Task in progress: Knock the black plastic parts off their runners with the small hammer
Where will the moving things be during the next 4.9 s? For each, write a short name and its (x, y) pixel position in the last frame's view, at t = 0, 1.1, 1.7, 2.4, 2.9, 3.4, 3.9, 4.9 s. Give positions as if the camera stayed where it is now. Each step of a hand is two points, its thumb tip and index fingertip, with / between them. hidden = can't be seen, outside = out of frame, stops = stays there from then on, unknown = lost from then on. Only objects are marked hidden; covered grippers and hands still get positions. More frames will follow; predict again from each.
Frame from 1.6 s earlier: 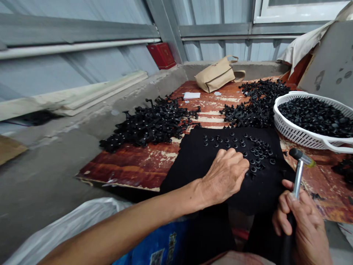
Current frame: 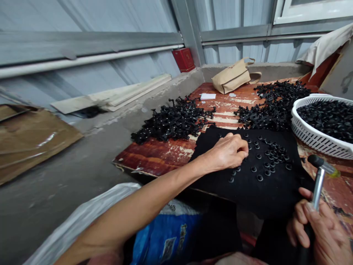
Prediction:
left hand: (244, 154)/(246, 159) (244, 151)/(247, 151) (236, 168)/(235, 172) (235, 158)/(235, 157) (232, 135)/(234, 137) (223, 151)/(221, 157) (274, 144)/(278, 148) (290, 153)/(294, 158)

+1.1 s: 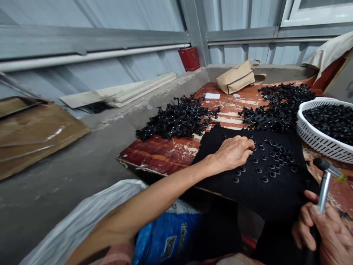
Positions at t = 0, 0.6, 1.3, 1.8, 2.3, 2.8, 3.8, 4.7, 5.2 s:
left hand: (249, 151)/(251, 151) (241, 168)/(240, 172) (240, 158)/(239, 157) (237, 135)/(238, 137) (228, 151)/(225, 156) (279, 145)/(282, 149) (296, 155)/(299, 160) (299, 167)/(296, 170) (239, 158)/(238, 162)

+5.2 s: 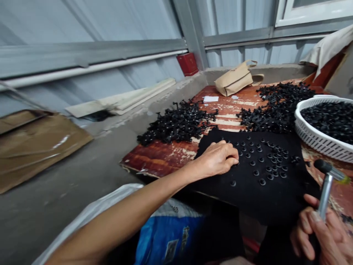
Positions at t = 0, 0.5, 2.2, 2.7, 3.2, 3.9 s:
left hand: (235, 160)/(235, 165) (250, 146)/(245, 148) (293, 167)/(290, 163) (256, 149)/(253, 151) (230, 152)/(228, 155) (284, 158)/(282, 160)

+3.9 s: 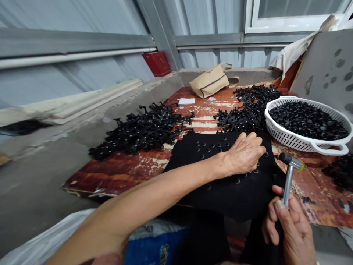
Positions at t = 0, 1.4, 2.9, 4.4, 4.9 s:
left hand: (257, 155)/(255, 158) (208, 151)/(210, 155) (244, 146)/(242, 147) (190, 160)/(191, 163) (229, 140)/(233, 141)

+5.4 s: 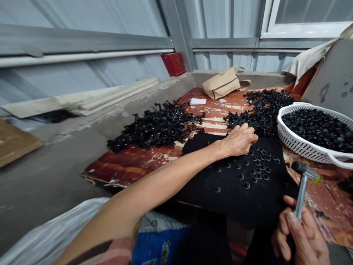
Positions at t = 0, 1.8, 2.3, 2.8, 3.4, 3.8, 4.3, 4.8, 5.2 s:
left hand: (250, 142)/(250, 146) (202, 150)/(207, 149) (203, 144)/(203, 145) (201, 152)/(201, 153) (259, 160)/(258, 162) (257, 159)/(258, 159) (249, 169)/(247, 169) (263, 149)/(265, 152) (260, 149)/(260, 153)

